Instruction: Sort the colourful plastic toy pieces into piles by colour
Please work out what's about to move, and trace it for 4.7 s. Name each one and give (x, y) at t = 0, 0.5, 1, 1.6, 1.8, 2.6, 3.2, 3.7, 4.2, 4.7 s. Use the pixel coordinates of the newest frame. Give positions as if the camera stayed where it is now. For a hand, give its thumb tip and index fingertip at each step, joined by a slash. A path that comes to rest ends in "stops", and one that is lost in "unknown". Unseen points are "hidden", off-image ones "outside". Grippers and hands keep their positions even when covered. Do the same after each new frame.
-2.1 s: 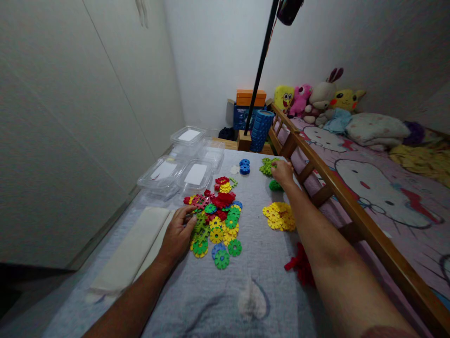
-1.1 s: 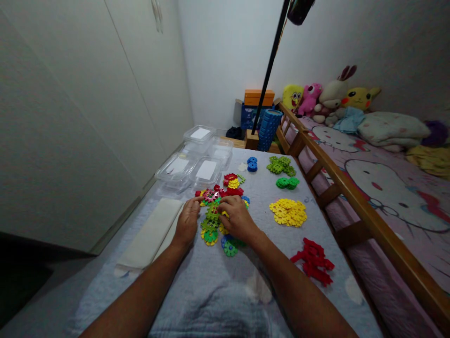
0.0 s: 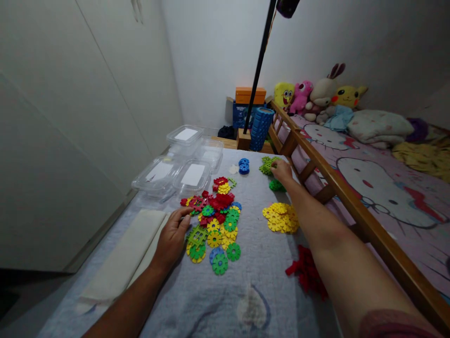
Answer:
red notched frame piece: hidden hidden hidden (223, 205) (222, 204) (275, 213) (318, 266) (317, 263) hidden hidden
left hand: (190, 216)/(193, 211) (189, 216)/(193, 211) (190, 217)/(194, 211) (190, 219)/(194, 210) (191, 219)/(194, 210) (194, 221)/(194, 210) stops
right hand: (273, 168)/(271, 167) (276, 170)/(273, 167) (235, 193)/(232, 192) (222, 211)/(218, 201) (226, 210)/(218, 203) (281, 210)/(278, 206) (326, 271)/(326, 267) (325, 266)/(322, 262) (295, 274)/(300, 251) (287, 264)/(288, 245)

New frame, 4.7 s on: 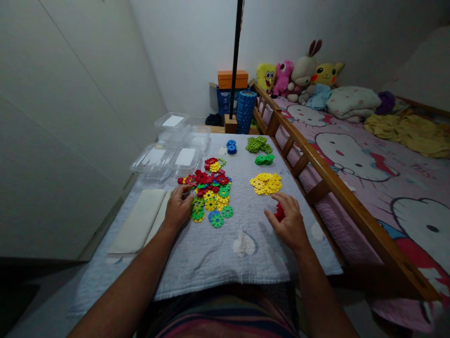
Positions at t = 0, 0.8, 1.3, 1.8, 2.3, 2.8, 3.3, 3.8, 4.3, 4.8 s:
green gear piece: hidden hidden (225, 195) (225, 191) (247, 163) (253, 159) (258, 155) (258, 155) (258, 155) hidden
red notched frame piece: hidden hidden hidden hidden hidden hidden hidden (223, 183) (228, 181) (273, 195)
left hand: (194, 194)/(193, 188) (213, 228)/(207, 190) (212, 214)/(205, 188) (201, 202)/(201, 189) (202, 202)/(202, 190) stops
right hand: (267, 211)/(268, 198) (224, 201)/(221, 197) (228, 202)/(226, 201) (234, 196)/(232, 197) (256, 166)/(257, 168) unknown

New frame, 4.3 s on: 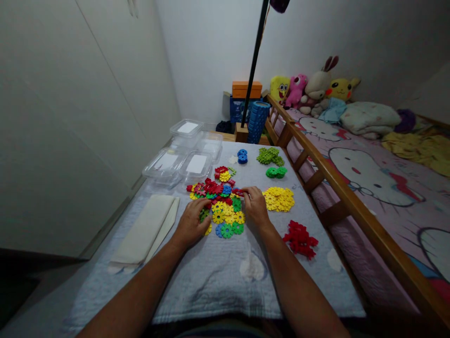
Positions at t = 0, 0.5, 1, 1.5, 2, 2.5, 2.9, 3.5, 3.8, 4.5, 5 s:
red notched frame piece: (238, 192) (287, 213) (305, 234) (304, 230) (302, 232) hidden hidden hidden hidden hidden hidden
green gear piece: (237, 203) (237, 203) (237, 203) (237, 203) (237, 203) (237, 203) (236, 204) (240, 203) (245, 198) (289, 167) (282, 171)
right hand: (244, 193)/(238, 193) (293, 208)/(289, 206) (311, 232)/(308, 232) (311, 227)/(306, 226) (310, 227)/(305, 224) (242, 219)/(238, 211) (236, 210)/(234, 197) (243, 203)/(240, 205) (248, 200)/(245, 202) (290, 166)/(290, 167) (287, 170)/(285, 169)

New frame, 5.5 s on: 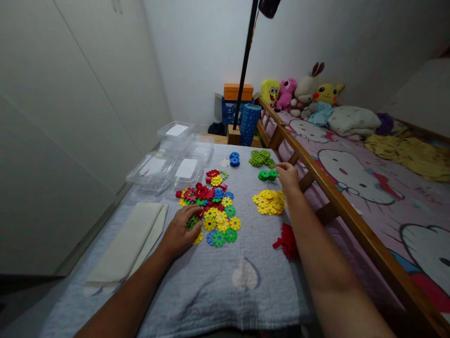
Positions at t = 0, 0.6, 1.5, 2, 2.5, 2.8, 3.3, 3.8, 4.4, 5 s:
green gear piece: (230, 211) (230, 210) (276, 175) (270, 174) (271, 174) (272, 174) (272, 174) (272, 174) (272, 174) hidden
left hand: (201, 221)/(203, 210) (202, 224)/(204, 211) (206, 230)/(206, 210) (204, 229)/(206, 211) (206, 229)/(205, 209) (211, 247)/(207, 208) (210, 232)/(200, 200) (202, 213)/(193, 196) (205, 217)/(200, 198) (198, 208)/(193, 197)
right hand: (275, 169)/(275, 167) (232, 212)/(230, 207) (274, 172)/(279, 172) (267, 174)/(271, 171) unknown

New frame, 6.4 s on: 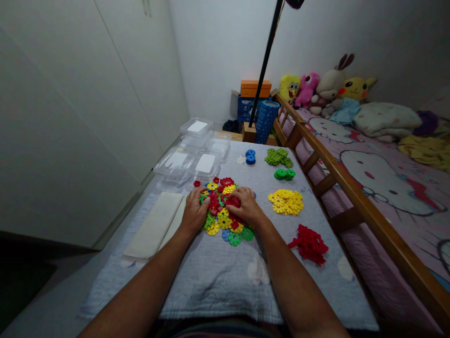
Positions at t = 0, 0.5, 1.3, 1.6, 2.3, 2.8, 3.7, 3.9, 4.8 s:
red notched piece: (233, 201) (245, 200) (319, 242) (319, 244) (319, 242) hidden hidden hidden hidden
red plastic stick: hidden hidden hidden hidden hidden (241, 215) (254, 218) (280, 228) hidden
right hand: (226, 207)/(227, 201) (243, 198)/(244, 200) (327, 248)/(325, 246) (320, 250)/(323, 238) (272, 233)/(269, 224) (240, 230)/(240, 214) (259, 222)/(254, 221) (286, 230)/(280, 229) (264, 234)/(258, 227)

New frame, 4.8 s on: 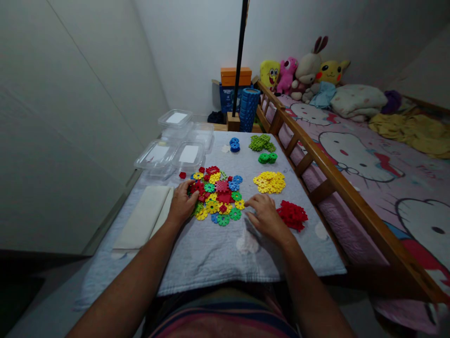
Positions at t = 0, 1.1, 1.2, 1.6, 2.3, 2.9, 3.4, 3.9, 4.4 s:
small red square piece: (224, 208) (270, 207) (270, 207) (269, 205) (269, 208) hidden hidden hidden hidden
pinkish-red toothed square piece: (222, 186) (222, 186) (222, 186) (222, 186) (220, 186) (257, 200) (271, 212) stops
right hand: (249, 212)/(244, 207) (272, 209)/(266, 206) (272, 208)/(266, 206) (270, 208)/(267, 207) (221, 192)/(218, 180) (258, 205)/(254, 195) (277, 216)/(269, 206) (235, 206)/(232, 200) (231, 206)/(229, 205)

